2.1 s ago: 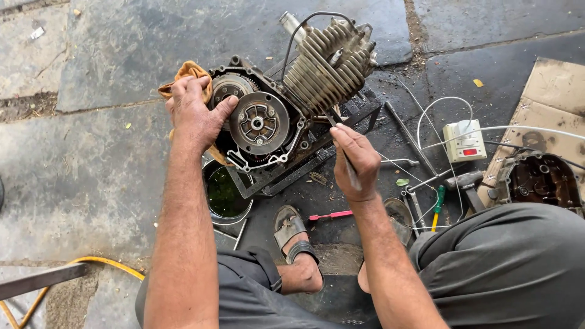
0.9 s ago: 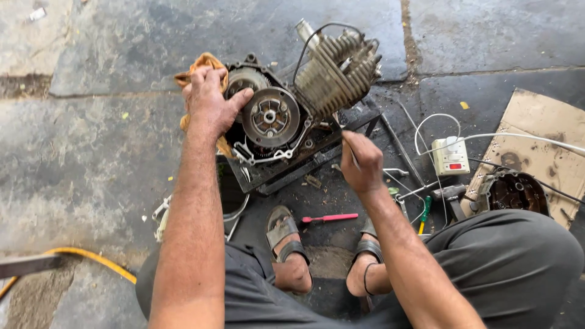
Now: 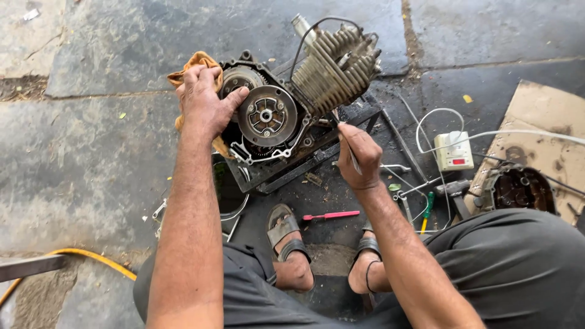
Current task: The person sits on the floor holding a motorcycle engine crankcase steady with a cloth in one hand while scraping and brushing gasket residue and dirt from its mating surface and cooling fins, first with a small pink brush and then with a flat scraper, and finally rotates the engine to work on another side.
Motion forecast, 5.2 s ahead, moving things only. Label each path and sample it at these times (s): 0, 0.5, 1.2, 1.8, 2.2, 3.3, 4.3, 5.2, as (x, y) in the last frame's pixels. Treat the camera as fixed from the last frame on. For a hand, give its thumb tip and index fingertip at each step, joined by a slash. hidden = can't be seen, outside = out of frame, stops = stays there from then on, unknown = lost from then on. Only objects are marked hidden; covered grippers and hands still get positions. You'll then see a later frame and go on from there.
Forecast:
flat metal scraper: (349, 151) (345, 145) (354, 132) (345, 152) (350, 145) (348, 135) (351, 135) (363, 136)
right hand: (340, 134)/(339, 126) (339, 128)/(338, 121) (343, 120)/(340, 116) (339, 128)/(335, 127) (340, 127)/(340, 118) (328, 123)/(324, 117) (337, 121)/(334, 117) (347, 118)/(345, 111)

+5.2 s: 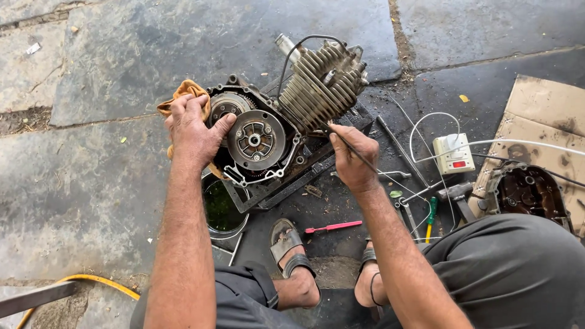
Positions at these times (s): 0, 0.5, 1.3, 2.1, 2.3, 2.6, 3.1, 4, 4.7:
flat metal scraper: (351, 149) (346, 156) (335, 138) (340, 152) (346, 132) (359, 148) (347, 155) (344, 157) (340, 156)

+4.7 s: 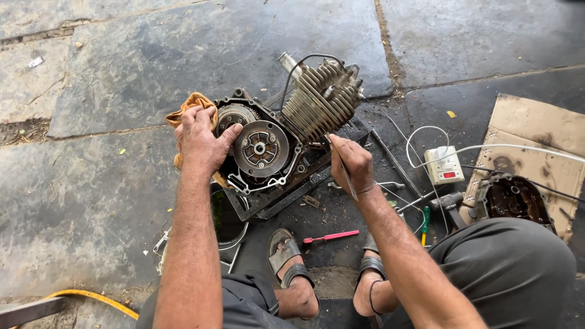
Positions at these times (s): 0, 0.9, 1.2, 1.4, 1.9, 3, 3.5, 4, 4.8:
flat metal scraper: (341, 165) (343, 165) (341, 167) (341, 166) (385, 157) (363, 111) (379, 130) (337, 135) (332, 112)
right hand: (334, 142)/(333, 134) (333, 145)/(332, 137) (333, 147)/(331, 140) (333, 145)/(332, 138) (373, 131)/(369, 126) (343, 110)/(341, 112) (352, 122)/(349, 125) (335, 123)/(334, 121) (323, 98)/(329, 105)

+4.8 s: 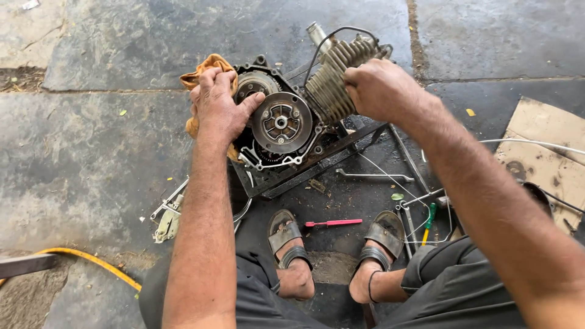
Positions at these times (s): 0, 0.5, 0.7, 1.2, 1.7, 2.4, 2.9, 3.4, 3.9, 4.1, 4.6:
flat metal scraper: (355, 96) (354, 80) (353, 74) (375, 63) (378, 66) (399, 140) (398, 138) (393, 143) (380, 145) (385, 144) (393, 136)
right hand: (350, 80)/(354, 89) (352, 86)/(354, 94) (352, 82)/(357, 90) (353, 84)/(357, 90) (360, 85)/(358, 86) (376, 126)/(375, 121) (375, 114)/(373, 112) (377, 122)/(375, 121) (369, 119)/(367, 117) (369, 121)/(367, 118) (374, 122)/(370, 120)

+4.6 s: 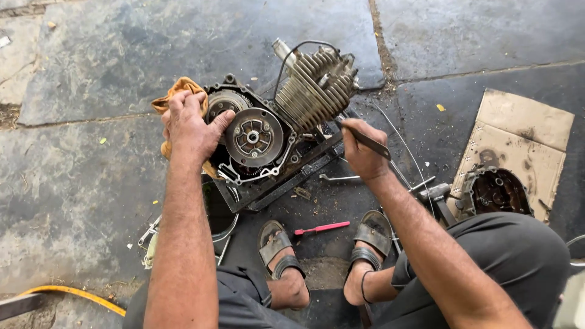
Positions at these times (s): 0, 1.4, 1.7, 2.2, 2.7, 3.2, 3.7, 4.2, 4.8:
flat metal scraper: (364, 139) (371, 133) (365, 130) (366, 134) (351, 138) (373, 135) (375, 130) (361, 139) (363, 138)
right hand: (345, 127)/(341, 125) (351, 124)/(347, 122) (344, 121)/(342, 118) (343, 126)/(341, 123) (337, 128)/(335, 128) (355, 124)/(352, 121) (352, 122)/(349, 119) (346, 123)/(345, 120) (344, 124)/(341, 123)

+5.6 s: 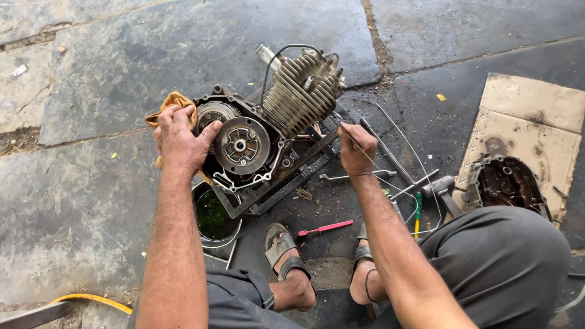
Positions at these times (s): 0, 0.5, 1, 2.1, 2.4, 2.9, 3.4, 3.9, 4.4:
flat metal scraper: (356, 145) (354, 150) (341, 130) (376, 126) (363, 135) (359, 149) (362, 131) (339, 152) (353, 150)
right hand: (343, 125)/(342, 124) (338, 128)/(338, 126) (337, 123)/(336, 126) (351, 124)/(349, 126) (342, 125)/(340, 129) (336, 130)/(332, 134) (335, 121)/(335, 131) (322, 128)/(320, 122) (328, 128)/(327, 125)

